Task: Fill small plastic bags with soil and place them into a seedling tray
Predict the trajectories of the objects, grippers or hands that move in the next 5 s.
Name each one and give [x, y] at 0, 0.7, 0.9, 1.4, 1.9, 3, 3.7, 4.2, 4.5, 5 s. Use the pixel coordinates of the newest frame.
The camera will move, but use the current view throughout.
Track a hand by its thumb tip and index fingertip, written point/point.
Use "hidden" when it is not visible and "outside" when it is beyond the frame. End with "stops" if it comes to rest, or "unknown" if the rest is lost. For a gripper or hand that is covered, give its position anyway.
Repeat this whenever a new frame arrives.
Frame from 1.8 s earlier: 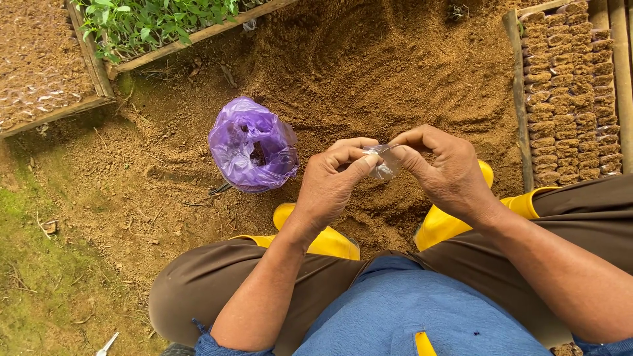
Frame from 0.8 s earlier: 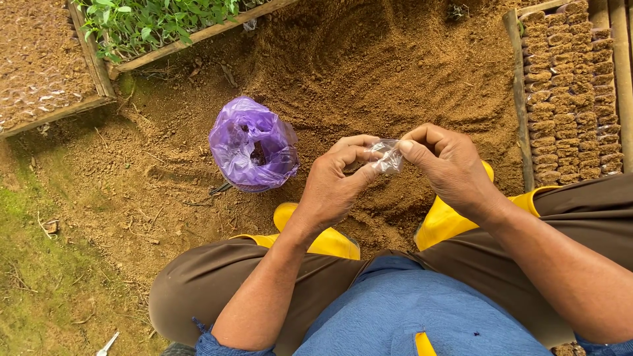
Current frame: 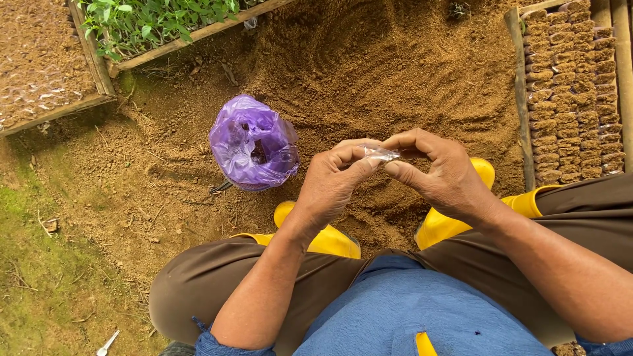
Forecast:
left hand: [378, 163]/[381, 161] [379, 165]/[383, 161] [379, 166]/[382, 162] [381, 166]/[383, 161] [382, 168]/[384, 163] [371, 163]/[375, 157] [366, 155]/[368, 145] [367, 159]/[376, 150] [366, 149]/[381, 147] [362, 142]/[379, 153]
right hand: [386, 167]/[385, 149] [397, 156]/[394, 158] [397, 155]/[393, 158] [398, 154]/[394, 157] [398, 154]/[393, 156] [399, 148]/[395, 152] [400, 146]/[396, 148] [400, 146]/[396, 147] [396, 152]/[393, 152] [390, 158]/[385, 156]

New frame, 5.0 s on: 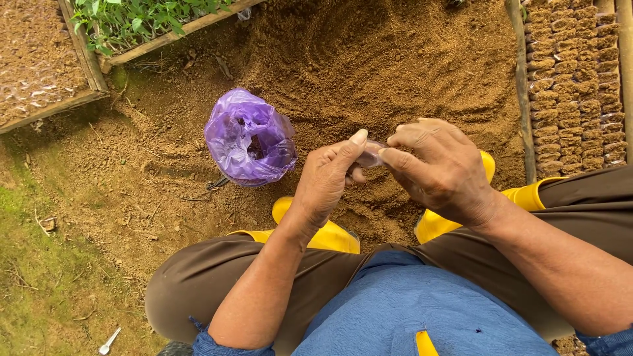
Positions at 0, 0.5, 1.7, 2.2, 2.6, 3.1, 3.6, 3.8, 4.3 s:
small clear plastic bag: [370, 154] [371, 154] [382, 151] [382, 152] [381, 152] [381, 153] [380, 152] [380, 152] [385, 143]
left hand: [360, 137]/[378, 148] [367, 149]/[379, 149] [369, 149]/[385, 143] [373, 149]/[374, 134] [375, 148]/[376, 139] stops
right hand: [390, 153]/[385, 151] [387, 158]/[381, 155] [399, 145]/[393, 154] [398, 146]/[394, 154] [398, 145]/[394, 154] [399, 145]/[395, 155] [398, 145]/[394, 154] [397, 145]/[393, 153] [405, 138]/[399, 145]

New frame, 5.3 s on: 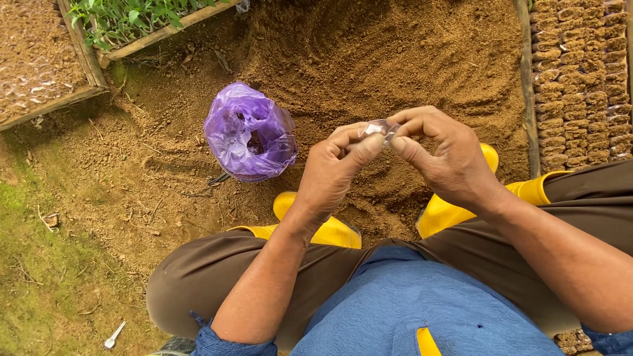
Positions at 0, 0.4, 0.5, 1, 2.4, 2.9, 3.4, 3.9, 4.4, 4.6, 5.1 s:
small clear plastic bag: [380, 133] [377, 134] [376, 133] [381, 133] [383, 133] [385, 133] [385, 134] [378, 128] [367, 120] [357, 115] [319, 103]
left hand: [377, 137]/[382, 138] [378, 146]/[376, 145] [378, 147]/[377, 146] [362, 129]/[375, 138] [362, 131]/[381, 140] [367, 134]/[382, 131] [370, 140]/[381, 131] [357, 137]/[368, 121] [349, 134]/[359, 115] [336, 132]/[348, 110] [296, 127]/[307, 97]
right hand: [394, 141]/[397, 144] [396, 141]/[396, 141] [394, 143]/[394, 142] [396, 140]/[397, 144] [397, 138]/[398, 144] [396, 138]/[398, 143] [394, 140]/[394, 143] [397, 141]/[394, 143] [395, 141]/[391, 140] [395, 141]/[390, 138] [384, 145]/[383, 133]

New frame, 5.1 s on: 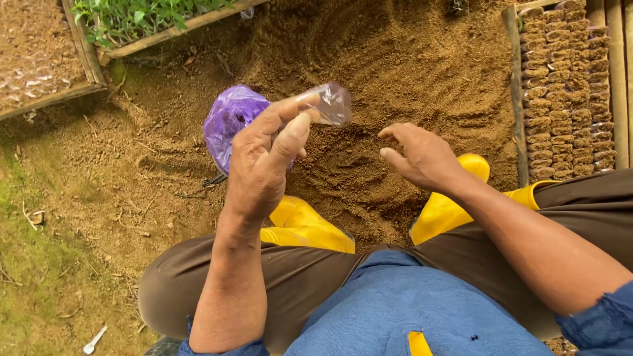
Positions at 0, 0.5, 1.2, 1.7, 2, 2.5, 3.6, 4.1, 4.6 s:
small clear plastic bag: [325, 104] [240, 91] [253, 93] [262, 94] [265, 95] [268, 97] [349, 146] stops
left hand: [303, 126]/[314, 97] [236, 125]/[226, 88] [252, 120]/[246, 93] [261, 121]/[254, 95] [265, 120]/[259, 95] [268, 121]/[263, 96] [352, 167]/[349, 144] [355, 168]/[351, 147] [356, 167]/[349, 143]
right hand: [383, 149]/[382, 137] [357, 142]/[356, 111] [310, 125]/[311, 93] [296, 160]/[276, 145] [294, 163]/[288, 163] [304, 169]/[298, 166] [364, 68]/[352, 93] [355, 80]/[351, 114] [360, 82]/[350, 116]

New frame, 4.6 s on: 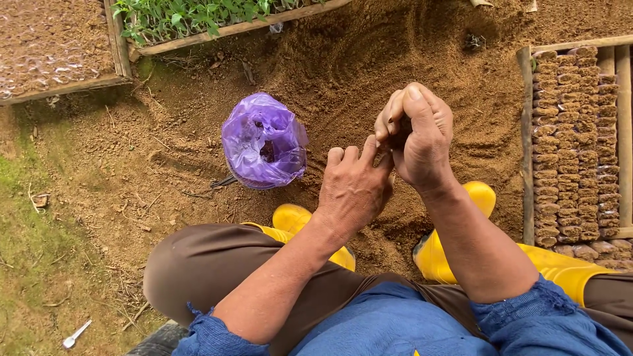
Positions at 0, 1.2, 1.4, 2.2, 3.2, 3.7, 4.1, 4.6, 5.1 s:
small clear plastic bag: [382, 154] [375, 145] [373, 146] [370, 148] [364, 137] [360, 146] [360, 142] [363, 135] [357, 131]
left hand: [385, 172]/[382, 148] [371, 163]/[370, 143] [370, 162]/[368, 144] [369, 160]/[365, 143] [376, 160]/[366, 119] [374, 158]/[373, 132] [369, 159]/[373, 130] [372, 152]/[375, 124] [372, 145]/[368, 117]
right hand: [410, 88]/[395, 118] [397, 125]/[370, 133] [396, 127]/[371, 137] [395, 129]/[372, 139] [366, 144]/[357, 130] [401, 134]/[365, 136] [404, 127]/[376, 141] [402, 101]/[390, 102] [372, 191]/[380, 171]

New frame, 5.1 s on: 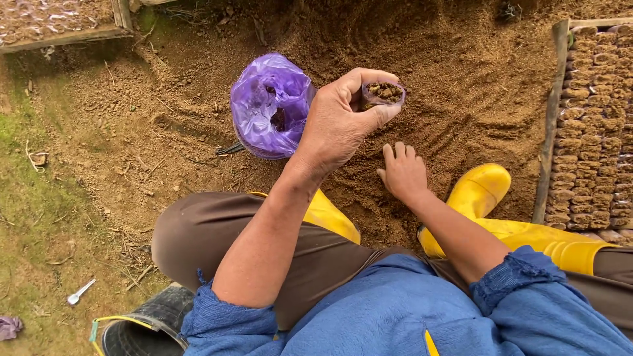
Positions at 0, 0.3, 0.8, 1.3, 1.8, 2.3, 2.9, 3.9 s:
small clear plastic bag: [382, 95] [386, 100] [393, 114] [405, 127] [407, 130] [399, 118] [388, 113] [396, 108]
left hand: [397, 111]/[395, 79] [400, 119]/[401, 88] [400, 135]/[403, 103] [413, 147]/[418, 119] [419, 153]/[421, 130] [411, 142]/[413, 109] [405, 124]/[402, 100] [409, 129]/[408, 103]
right hand: [379, 168]/[390, 148] [381, 181]/[385, 175] [456, 60]/[441, 78] [487, 39]/[461, 78] [469, 52]/[451, 107] [450, 99]/[415, 93] [436, 111]/[416, 105] [446, 110]/[406, 95]

